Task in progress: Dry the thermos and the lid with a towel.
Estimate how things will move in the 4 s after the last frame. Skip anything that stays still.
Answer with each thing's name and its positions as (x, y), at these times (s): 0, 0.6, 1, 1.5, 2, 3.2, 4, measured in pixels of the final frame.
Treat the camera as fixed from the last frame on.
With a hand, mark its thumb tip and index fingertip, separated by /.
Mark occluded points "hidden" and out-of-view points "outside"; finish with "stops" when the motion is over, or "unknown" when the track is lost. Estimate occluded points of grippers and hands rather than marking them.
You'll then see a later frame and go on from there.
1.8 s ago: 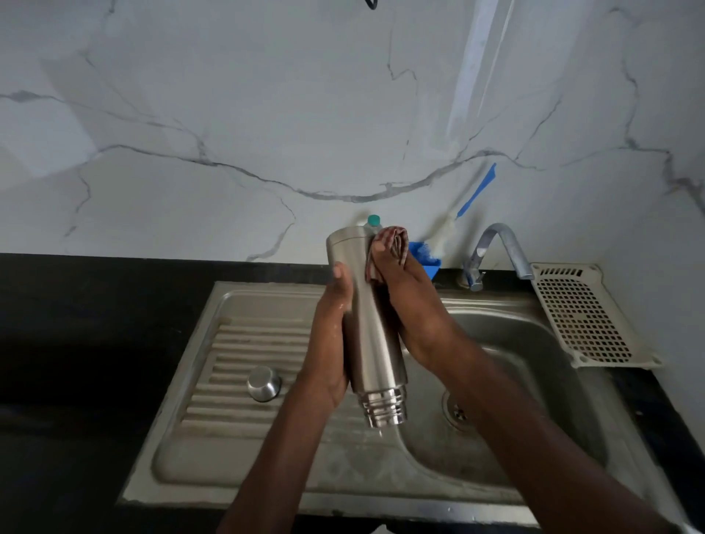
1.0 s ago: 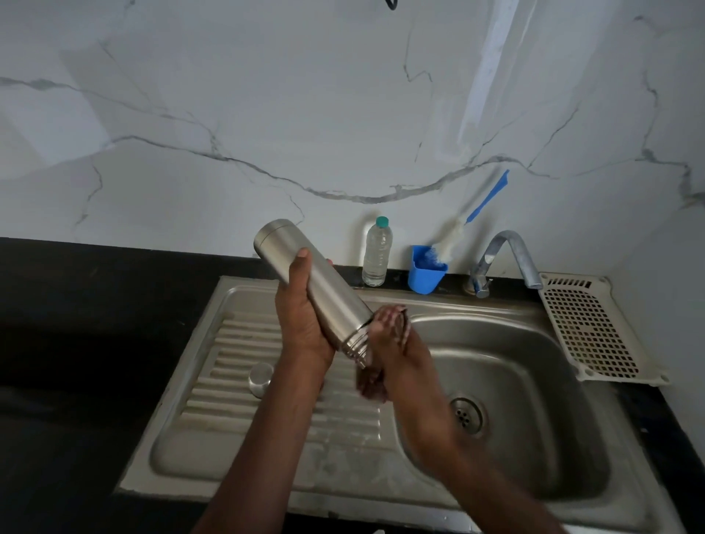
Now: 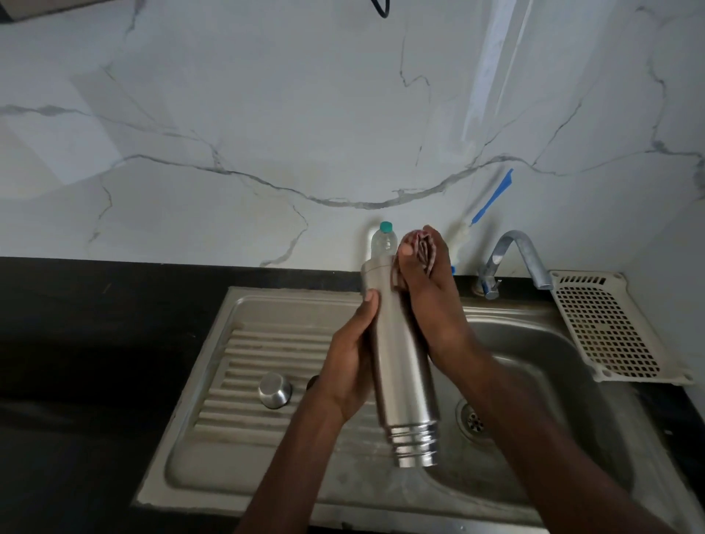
stainless steel thermos: (398, 355) (381, 356) (322, 331) (278, 322) (258, 326) (168, 357) (198, 367)
red checkered towel: (418, 253) (396, 269) (364, 359) (340, 381) (321, 286) (264, 361) (298, 375)
left hand: (375, 293)/(406, 297) (359, 295)/(385, 300) (305, 278)/(327, 292) (241, 316)/(225, 296) (247, 374)/(239, 350) (219, 373)/(174, 342) (243, 386)/(198, 367)
right hand: (402, 247)/(413, 231) (378, 271)/(377, 263) (350, 343)/(334, 349) (364, 335)/(332, 336) (302, 277)/(294, 279) (263, 344)/(257, 348) (292, 359)/(290, 361)

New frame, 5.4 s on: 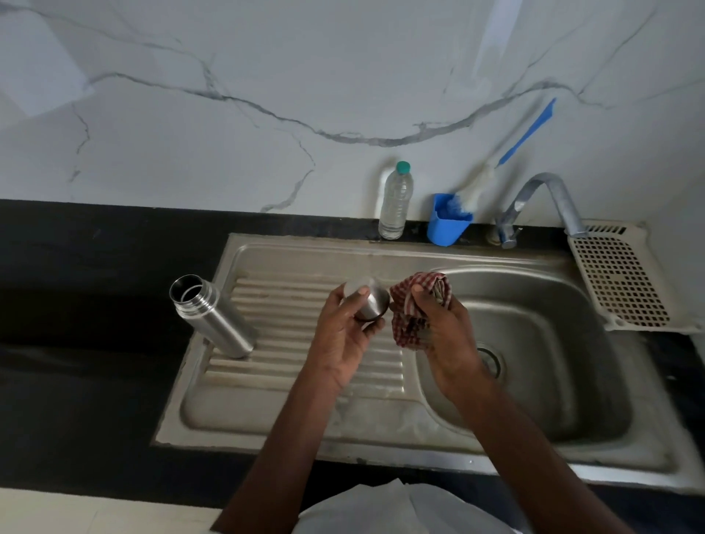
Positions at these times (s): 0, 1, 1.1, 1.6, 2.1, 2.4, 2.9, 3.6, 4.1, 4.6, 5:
red checkered towel: (418, 307) (468, 306) (477, 298) (487, 257) (490, 280) (481, 266) (476, 265) (486, 252) (463, 258) (485, 261) (475, 235)
steel thermos cup lid: (368, 299) hidden hidden (455, 278) (469, 252) (467, 252) (463, 251) (458, 250) (456, 243) (453, 236) (473, 282)
left hand: (369, 291)/(365, 285) (462, 257)/(497, 289) (465, 263)/(502, 292) (444, 251)/(494, 265) (464, 248)/(483, 249) (443, 248)/(482, 248) (456, 242)/(490, 246) (441, 235)/(487, 230) (439, 238)/(480, 229) (477, 232)/(463, 231) (416, 246)/(483, 254)
right hand: (415, 289)/(407, 290) (457, 312)/(460, 272) (478, 280)/(469, 265) (485, 248)/(473, 248) (501, 240)/(463, 248) (476, 264)/(474, 239) (480, 254)/(468, 250) (490, 254)/(483, 233) (469, 255)/(455, 240) (489, 237)/(455, 226) (470, 230)/(457, 245)

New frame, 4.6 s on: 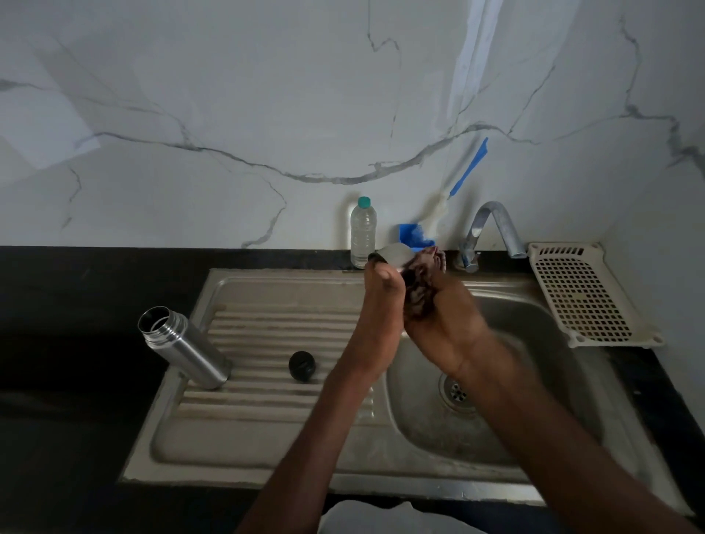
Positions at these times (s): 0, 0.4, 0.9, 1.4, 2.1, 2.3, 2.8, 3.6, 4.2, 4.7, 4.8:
red checkered towel: (422, 281) (409, 258) (411, 286) (385, 297) (382, 326) (369, 325) (310, 358) (374, 358) (474, 343) (512, 354) (513, 357)
steel thermos cup lid: (393, 260) (416, 302) (388, 277) (364, 284) (335, 291) (293, 319) (258, 373) stops
black thermos stopper: (302, 366) (302, 366) (302, 366) (302, 366) (302, 366) (302, 366) (302, 366) (318, 355) (427, 337) (456, 357) (452, 355)
left hand: (391, 254)/(403, 255) (348, 269)/(420, 275) (313, 264)/(403, 266) (309, 261)/(400, 272) (291, 292)/(329, 284) (274, 309)/(285, 318) (274, 385)/(253, 361) (319, 365)/(309, 344) (440, 341)/(431, 325) (472, 360)/(470, 350) (473, 359)/(461, 352)
right hand: (423, 259)/(395, 251) (403, 253)/(396, 268) (401, 291)/(391, 260) (394, 307)/(366, 278) (376, 320)/(356, 305) (371, 307)/(356, 303) (320, 331)/(299, 342) (369, 347)/(361, 345) (479, 327)/(466, 323) (508, 340)/(500, 337) (506, 343)/(498, 340)

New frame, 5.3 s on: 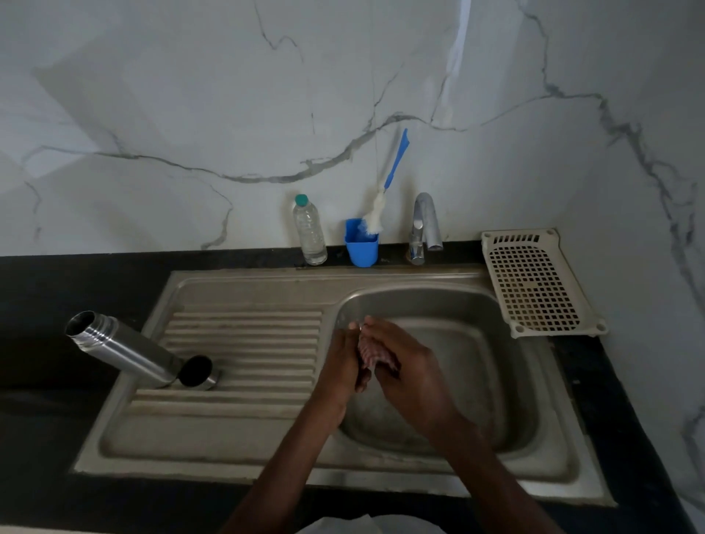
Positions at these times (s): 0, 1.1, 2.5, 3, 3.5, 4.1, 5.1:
red checkered towel: (374, 353) (351, 319) (333, 326) (325, 300) (317, 294) (323, 285) (324, 285)
black thermos stopper: hidden (331, 307) (319, 299) (324, 307) (315, 295) (317, 281) (312, 291)
left hand: (351, 322)/(367, 347) (313, 305)/(314, 295) (297, 298)/(320, 304) (306, 296)/(311, 300) (305, 303)/(306, 286) (304, 289)/(299, 283) (292, 302)/(284, 283)
right hand: (384, 366)/(369, 325) (349, 318)/(333, 303) (330, 339)/(314, 307) (335, 317)/(321, 269) (333, 315)/(312, 270) (323, 308)/(305, 265) (322, 293)/(298, 277)

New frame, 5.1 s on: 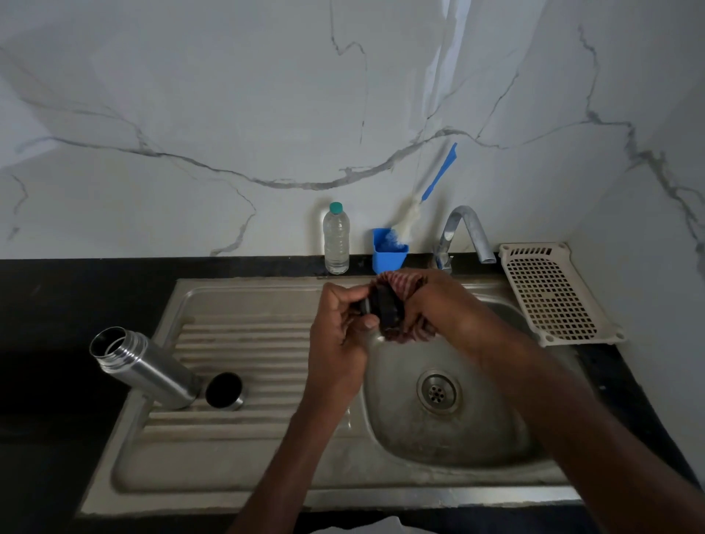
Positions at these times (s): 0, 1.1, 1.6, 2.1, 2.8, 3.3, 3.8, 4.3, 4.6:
red checkered towel: (405, 299) (383, 344) (392, 300) (382, 303) (374, 343) (369, 325) (340, 371) (338, 386) (332, 375)
black thermos stopper: (381, 305) (356, 301) (375, 306) (377, 326) (342, 298) (344, 332) (315, 369) (274, 380) (285, 381)
left hand: (370, 316)/(364, 297) (329, 287)/(330, 303) (357, 292)/(357, 310) (364, 299)/(363, 312) (326, 316)/(323, 306) (343, 343)/(346, 348) (315, 380)/(315, 372) (299, 395)/(275, 368) (296, 387)/(281, 373)
right hand: (402, 307)/(377, 291) (367, 359)/(349, 333) (400, 328)/(371, 281) (388, 324)/(369, 301) (379, 362)/(346, 337) (380, 364)/(353, 299) (364, 386)/(321, 345) (343, 402)/(320, 376) (329, 361)/(327, 360)

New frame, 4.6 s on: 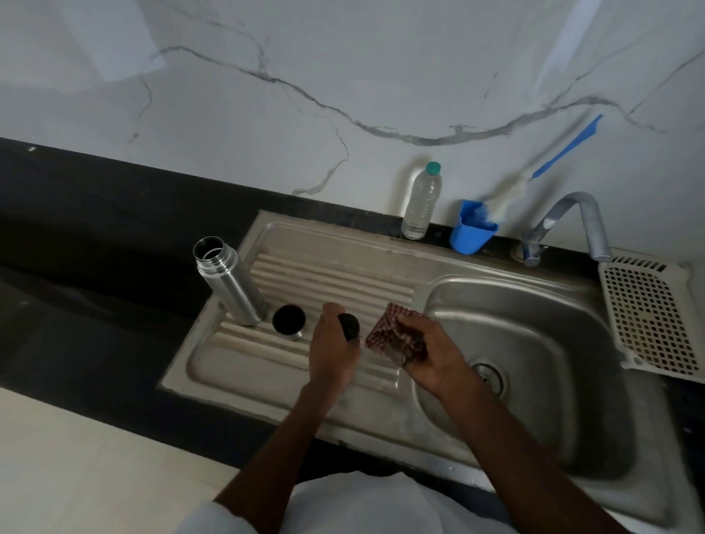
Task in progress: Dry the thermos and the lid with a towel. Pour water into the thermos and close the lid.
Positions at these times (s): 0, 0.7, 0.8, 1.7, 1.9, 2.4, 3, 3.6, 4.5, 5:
red checkered towel: (395, 334) (430, 332) (439, 332) (657, 322) (648, 336) (657, 342) stops
clear plastic water bottle with green cap: (421, 201) (421, 201) (421, 201) (421, 201) (421, 201) (421, 201) (421, 201) (423, 195) (510, 360) (491, 360)
left hand: (356, 336)/(345, 318) (375, 321)/(357, 292) (387, 308)/(371, 282) (612, 295)/(612, 325) (624, 302)/(632, 334) (571, 322)/(566, 322) (401, 291)/(382, 259) (399, 291)/(380, 253) (501, 278)/(508, 278) (498, 308)/(493, 293)
right hand: (396, 320)/(393, 318) (429, 339)/(425, 325) (438, 337)/(433, 324) (671, 329)/(653, 309) (650, 346)/(636, 329) (644, 363)/(637, 333) (454, 281)/(460, 264) (400, 195)/(434, 188) (515, 319)/(469, 332) (463, 362)/(471, 329)

